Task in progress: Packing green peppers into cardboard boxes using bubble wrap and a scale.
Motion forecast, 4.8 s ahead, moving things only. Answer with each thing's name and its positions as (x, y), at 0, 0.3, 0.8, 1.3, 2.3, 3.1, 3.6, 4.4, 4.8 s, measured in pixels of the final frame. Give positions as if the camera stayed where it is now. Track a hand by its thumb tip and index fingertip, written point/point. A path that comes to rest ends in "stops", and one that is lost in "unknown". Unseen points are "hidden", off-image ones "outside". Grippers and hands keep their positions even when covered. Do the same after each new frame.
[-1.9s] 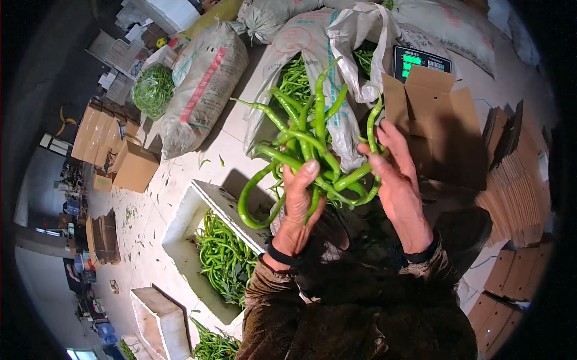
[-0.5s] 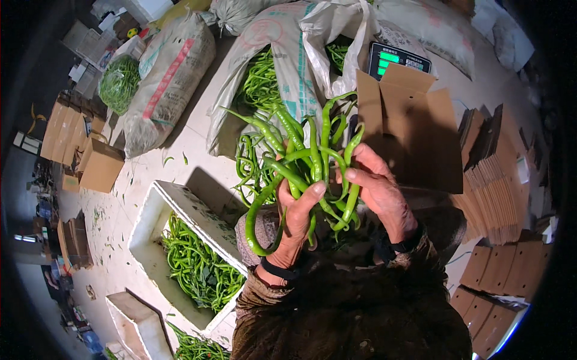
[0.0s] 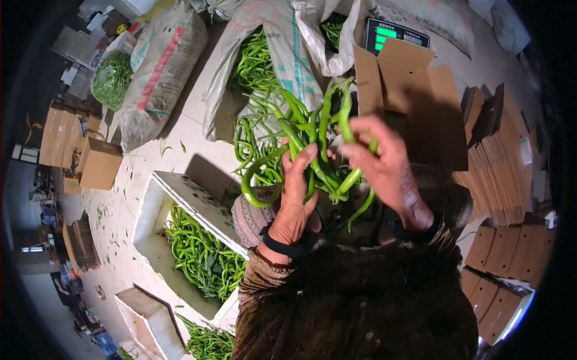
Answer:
bunch of green peppers: (302, 148) (304, 145) (302, 146) (313, 143) (317, 140) (327, 142) (321, 148) (327, 150) (336, 140)
few curved green peppers: (353, 153) (352, 149) (355, 155) (430, 129) hidden hidden hidden hidden hidden
few long green peppers: hidden hidden hidden hidden hidden (369, 137) (429, 86) (408, 114) (404, 122)
left hand: (308, 145)/(304, 136) (325, 149)/(319, 135) (322, 151)/(315, 140) (331, 155)/(325, 141) (333, 158)/(323, 137) (346, 163)/(317, 121) (333, 170)/(321, 132) (343, 172)/(332, 130) (349, 179)/(333, 140)
right hand: (344, 146)/(347, 131) (337, 133)/(339, 123) (341, 144)/(339, 130) (438, 99)/(415, 88) (340, 164)/(342, 154) (352, 116)/(348, 115) (426, 83)/(402, 69) (426, 108)/(428, 91) (311, 201)/(296, 185)

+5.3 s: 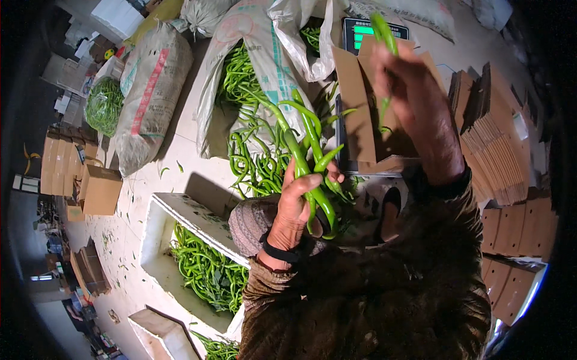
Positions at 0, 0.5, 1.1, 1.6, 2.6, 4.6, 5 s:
bunch of green peppers: (308, 157) (313, 160) (314, 160) (284, 158) (329, 159) (390, 175) (374, 199)
long green pepper: hidden hidden hidden hidden hidden (166, 263) (334, 216)
left hand: (318, 180)/(320, 145) (328, 174)/(322, 142) (332, 170)/(319, 141) (304, 165)/(292, 140) (318, 159)/(313, 138) (175, 265)/(175, 259) (346, 234)/(344, 213)
right hand: (386, 63)/(374, 66) (338, 175)/(343, 158) (368, 178)/(368, 158) (382, 216)/(381, 192) (333, 160)/(327, 150) (390, 162)/(383, 155) (375, 197)/(363, 194)

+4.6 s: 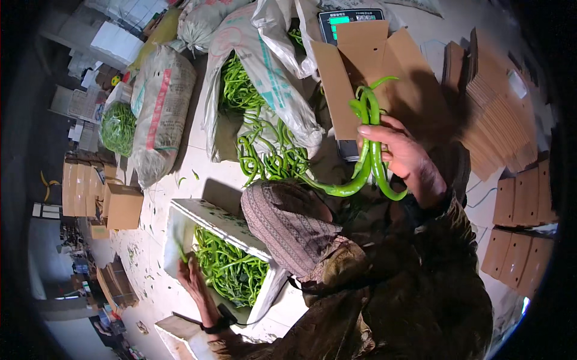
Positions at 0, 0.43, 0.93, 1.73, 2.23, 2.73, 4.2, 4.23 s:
bunch of green peppers: (370, 144) (350, 165) (364, 137) hidden hidden hidden hidden hidden
long green pepper: (181, 252) (320, 188) (306, 160) hidden hidden hidden hidden hidden
left hand: (189, 253)/(190, 249) (331, 204)/(331, 186) (309, 159)/(321, 151) (206, 189)/(210, 178) (277, 207)/(279, 202) (257, 233)/(259, 228) (260, 188)/(263, 185) (256, 189)/(259, 186)
right hand: (366, 131)/(361, 127) (350, 162)/(340, 162) (354, 140)/(345, 136) (386, 169)/(388, 161) (397, 194)/(398, 192) (377, 198)/(378, 197) (313, 159)/(309, 163) (309, 154)/(303, 159)

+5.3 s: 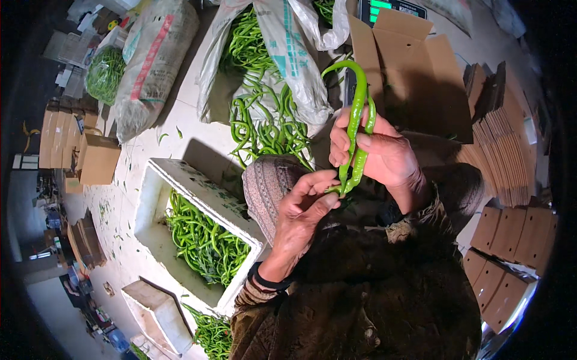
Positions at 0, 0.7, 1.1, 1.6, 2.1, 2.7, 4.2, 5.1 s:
hooked green pepper: (357, 103) (396, 81) (332, 125) (316, 151) hidden hidden hidden hidden
slender green pepper: (363, 148) (223, 210) hidden hidden hidden hidden hidden hidden
leafy bunch of green peppers: hidden hidden hidden hidden hidden (283, 144) (216, 126) (280, 134)
handful of long green peppers: hidden hidden hidden hidden hidden hidden (321, 63) (323, 136)
left hand: (333, 196)/(331, 175) (198, 238)/(193, 230) (204, 254)/(196, 245) (257, 211)/(253, 194) (253, 165)/(255, 162) (290, 152)/(260, 147) (245, 146)/(232, 119) (308, 150)/(293, 127)
right hand: (364, 137)/(335, 122) (391, 124)/(367, 105) (359, 152)/(348, 130) (350, 159)/(340, 147) (314, 140)/(308, 133) (325, 165)/(325, 163) (312, 98)/(322, 49) (327, 161)/(319, 147)

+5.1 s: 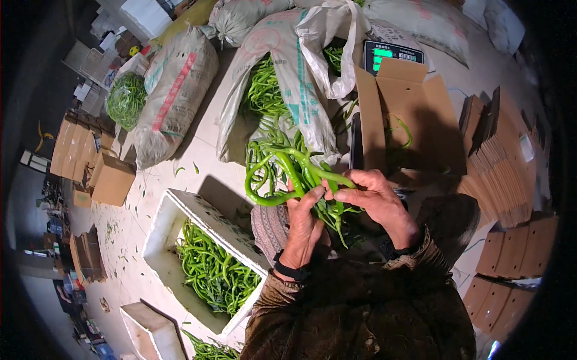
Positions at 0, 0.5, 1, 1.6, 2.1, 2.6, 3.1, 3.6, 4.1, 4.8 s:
leafy bunch of green peppers: (296, 175) (296, 177) (299, 176) (291, 183) (303, 182) (326, 183) (303, 187) (333, 183) (332, 191) (352, 188)
handful of long green peppers: (332, 177) (384, 137) (368, 151) (326, 140) (359, 151) (365, 168) (406, 163) (355, 182) (349, 197) (373, 188)
left hand: (319, 190)/(307, 170) (319, 187)/(310, 173) (324, 190)/(315, 178) (317, 192)/(309, 175) (324, 196)/(324, 184) (349, 204)/(344, 183) (331, 196)/(328, 182) (350, 196)/(338, 181) (351, 199)/(328, 178) (370, 208)/(344, 174)
right hand: (335, 197)/(329, 187) (365, 159)/(359, 153) (348, 193)/(344, 187) (310, 174)/(301, 172) (351, 150)/(347, 155) (346, 179)/(343, 179) (408, 153)/(397, 159) (338, 207)/(346, 185) (341, 208)/(350, 189) (358, 212)/(361, 194)

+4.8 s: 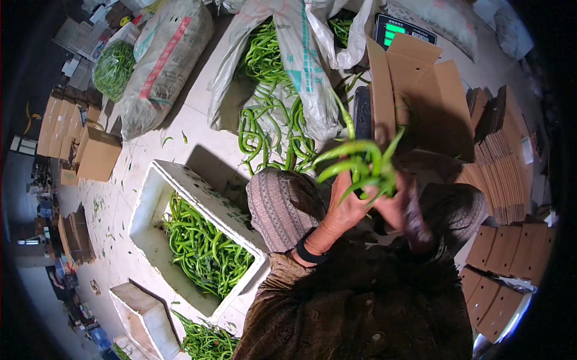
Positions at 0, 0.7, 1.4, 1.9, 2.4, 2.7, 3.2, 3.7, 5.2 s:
leafy bunch of green peppers: (362, 164) (359, 170) (274, 211) (316, 202) (356, 198) (346, 198) (388, 185) (403, 154) hidden
handful of long green peppers: (379, 166) (391, 155) (412, 104) (405, 116) (405, 116) (405, 116) (405, 116) hidden hidden
left hand: (379, 188)/(355, 147) (374, 187)/(365, 177) (264, 225)/(282, 189) (329, 205)/(339, 182) (366, 197)/(381, 186) (359, 195)/(360, 180) (373, 221)/(362, 184) (273, 213)/(271, 195) (287, 219)/(286, 215)
right hand: (368, 192)/(372, 171) (381, 178)/(374, 163) (425, 106)/(421, 94) (349, 225)/(357, 217) (373, 214)/(372, 197) (393, 214)/(396, 192) (387, 190)/(376, 185) (414, 149)/(388, 145) (367, 157)/(359, 154)

